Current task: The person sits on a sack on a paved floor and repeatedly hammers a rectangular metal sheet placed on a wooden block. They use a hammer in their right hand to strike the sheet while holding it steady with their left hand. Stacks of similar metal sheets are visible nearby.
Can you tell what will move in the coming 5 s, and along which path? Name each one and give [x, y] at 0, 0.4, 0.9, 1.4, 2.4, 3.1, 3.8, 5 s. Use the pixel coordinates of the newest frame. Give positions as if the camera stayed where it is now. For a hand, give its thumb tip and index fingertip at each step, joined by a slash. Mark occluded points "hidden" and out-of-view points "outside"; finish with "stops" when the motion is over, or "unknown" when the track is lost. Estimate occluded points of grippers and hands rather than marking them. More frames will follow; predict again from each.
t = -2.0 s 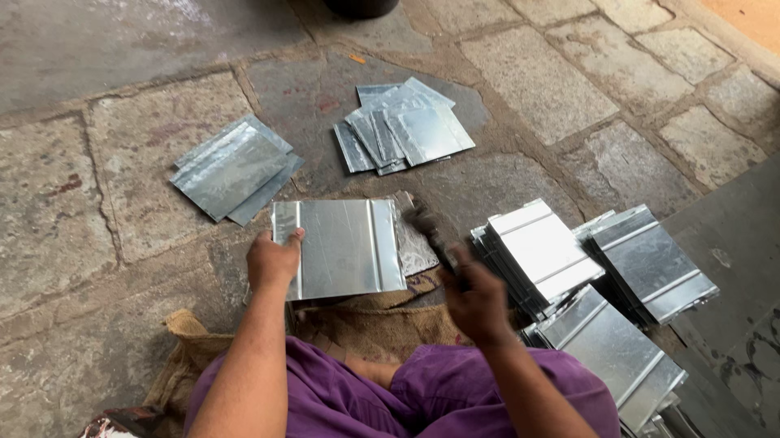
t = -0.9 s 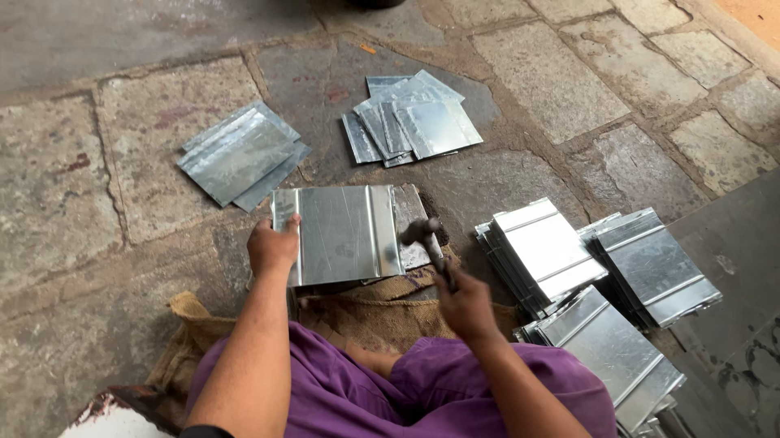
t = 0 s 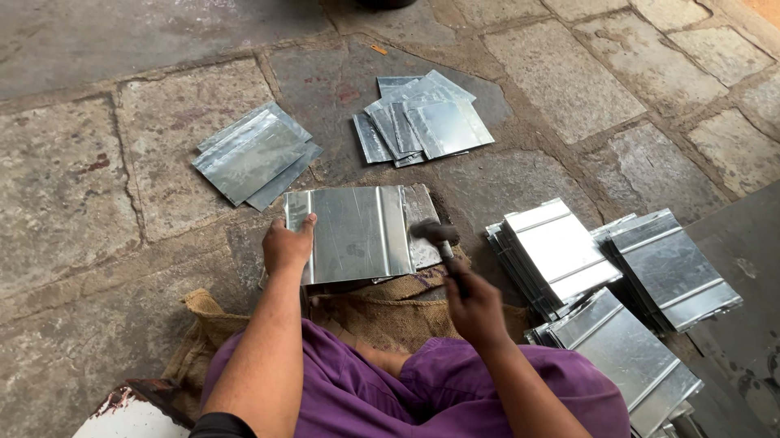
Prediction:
ribbed galvanized metal sheet: [349, 235] [349, 236] [350, 237] [351, 238] [351, 244] [348, 218] [364, 233] [346, 221]
dark ball-peen hammer: [444, 248] [534, 236] [528, 231] [504, 219] [449, 211] [467, 220] [452, 220] [456, 239]
left hand: [314, 216]/[292, 231] [315, 214]/[291, 224] [316, 217]/[293, 232] [318, 219]/[293, 235] [318, 223]/[287, 232] [291, 204]/[295, 217] [325, 226]/[297, 224] [316, 216]/[286, 218]
right hand: [446, 281]/[444, 268] [501, 267]/[504, 251] [498, 262]/[509, 236] [480, 257]/[488, 237] [447, 246]/[455, 223] [461, 247]/[468, 235] [450, 253]/[455, 243] [453, 268]/[460, 244]

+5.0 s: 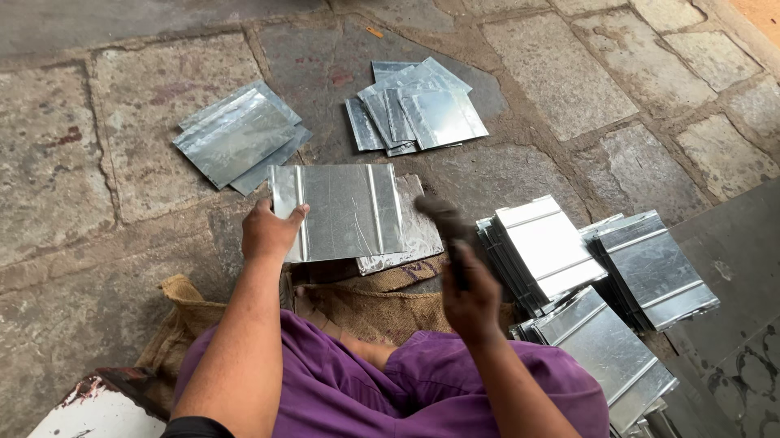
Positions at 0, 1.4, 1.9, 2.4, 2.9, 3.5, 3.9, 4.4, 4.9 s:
dark ball-peen hammer: [451, 236] [489, 227] [481, 229] [499, 231] [496, 232] [453, 232] [509, 225] [503, 223] [495, 221]
right hand: [447, 265]/[456, 242] [471, 257]/[488, 239] [465, 259]/[480, 240] [476, 260]/[493, 236] [473, 259]/[491, 238] [447, 256]/[448, 238] [481, 249]/[487, 238] [472, 253]/[476, 243] [471, 252]/[482, 237]

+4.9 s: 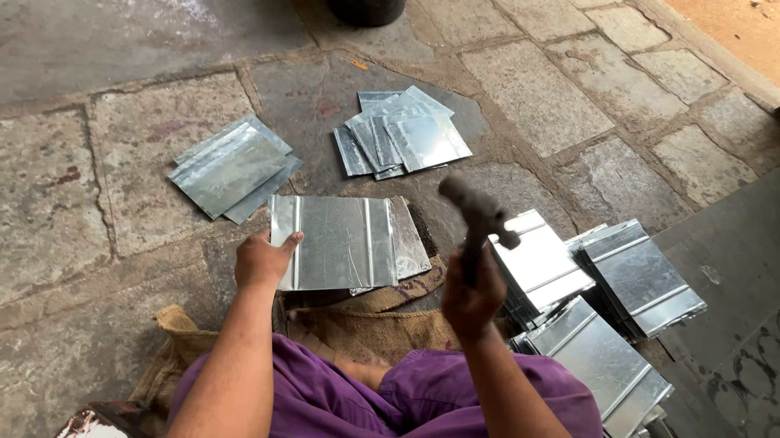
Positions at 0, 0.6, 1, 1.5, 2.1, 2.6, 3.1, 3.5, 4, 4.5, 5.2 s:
dark ball-peen hammer: [477, 230] [442, 237] [485, 221] [486, 213] [456, 225] [453, 219] [451, 221] [473, 204] [448, 203] [423, 207] [432, 224]
right hand: [456, 262]/[465, 246] [436, 257]/[435, 248] [463, 257]/[479, 233] [463, 252]/[481, 229] [444, 247]/[451, 229] [445, 246]/[459, 224] [440, 242]/[447, 226] [455, 241]/[468, 222] [440, 244]/[449, 224] [423, 240]/[425, 223] [437, 258]/[438, 241]

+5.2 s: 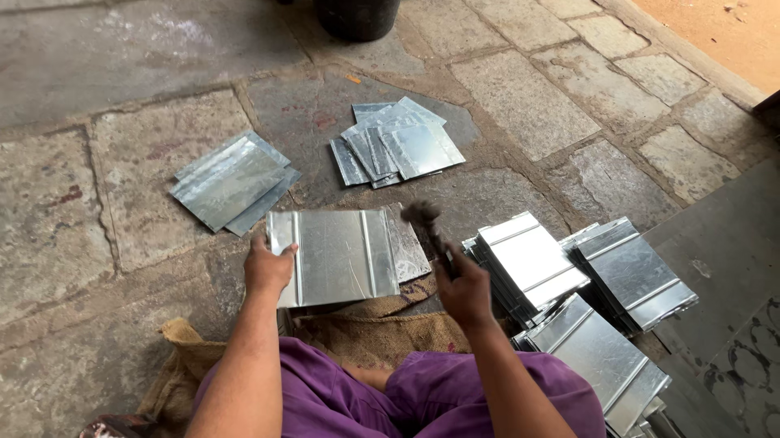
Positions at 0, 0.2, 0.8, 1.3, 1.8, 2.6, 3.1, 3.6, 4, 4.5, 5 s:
ribbed galvanized metal sheet: [331, 257] [331, 253] [331, 249] [349, 274] [350, 275] [348, 275] [348, 273] [347, 268] stops
dark ball-peen hammer: [433, 231] [440, 239] [421, 256] [665, 280] [534, 182] [562, 246] [618, 209] [534, 177] [410, 241] [414, 249] [568, 258]
left hand: [295, 246]/[261, 239] [294, 242]/[263, 236] [294, 237]/[267, 237] [319, 247]/[287, 222] [317, 250]/[287, 224] [317, 249]/[287, 225] [318, 245]/[289, 222] [316, 242]/[289, 221] stops
right hand: [438, 264]/[439, 248] [439, 268]/[440, 252] [429, 287]/[434, 268] [589, 253]/[583, 248] [502, 233]/[499, 234] [489, 253]/[493, 242] [527, 246]/[530, 233] [508, 238]/[506, 230] [423, 278]/[427, 255] [415, 278]/[418, 261] [480, 260]/[483, 246]

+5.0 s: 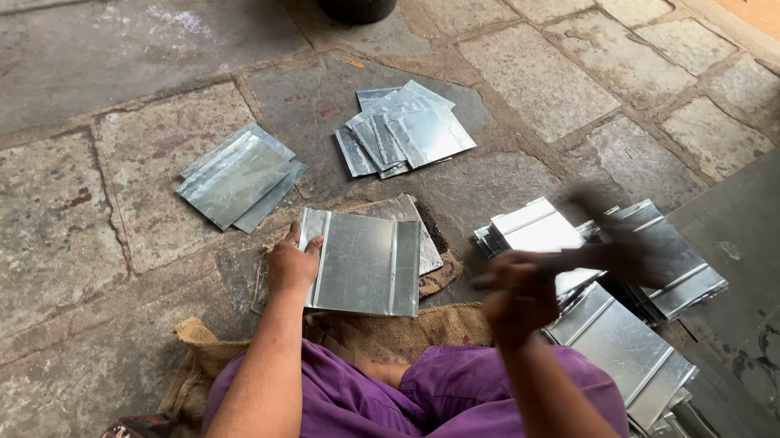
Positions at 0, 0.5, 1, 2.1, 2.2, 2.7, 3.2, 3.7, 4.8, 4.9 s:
ribbed galvanized metal sheet: [360, 262] [360, 261] [356, 258] [354, 253] [357, 253] [356, 250] [354, 250] [355, 250] [354, 242] [353, 243]
dark ball-peen hammer: [590, 255] [656, 205] [493, 184] [454, 206] [541, 166] [454, 203] [420, 236] [411, 260] [483, 245] [415, 258]
left hand: [322, 237]/[295, 220] [321, 238]/[292, 224] [316, 235]/[297, 238] [312, 234]/[295, 241] [313, 233]/[296, 238] [309, 235]/[300, 242] [306, 232]/[299, 234] stops
right hand: [494, 258]/[497, 244] [555, 255]/[566, 237] [481, 256]/[480, 254] [459, 254]/[459, 257] [511, 246]/[509, 236] [458, 255]/[456, 248] [433, 284]/[439, 256] [418, 290]/[421, 278] [469, 284]/[475, 264] [433, 289]/[436, 269]

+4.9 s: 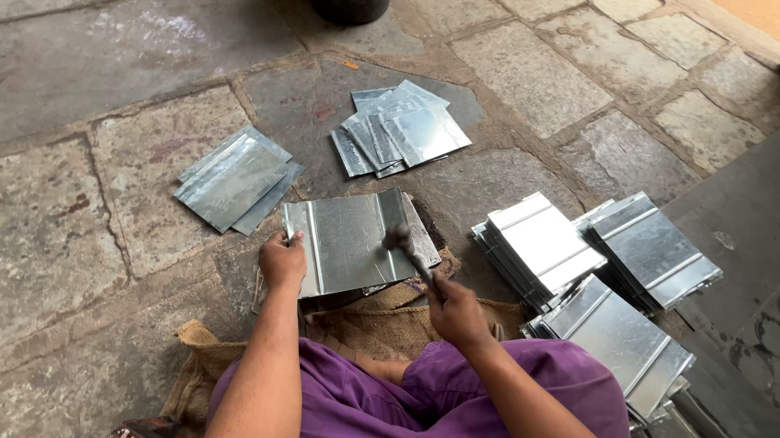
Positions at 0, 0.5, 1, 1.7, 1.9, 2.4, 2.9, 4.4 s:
dark ball-peen hammer: [411, 254] [498, 240] [657, 243] [673, 233] [408, 247] [471, 253] [577, 254] [464, 206]
right hand: [430, 284]/[432, 264] [464, 273]/[466, 256] [526, 273]/[526, 259] [521, 260]/[532, 238] [425, 271]/[424, 257] [445, 276]/[441, 261] [507, 272]/[505, 257] [463, 256]/[466, 236]

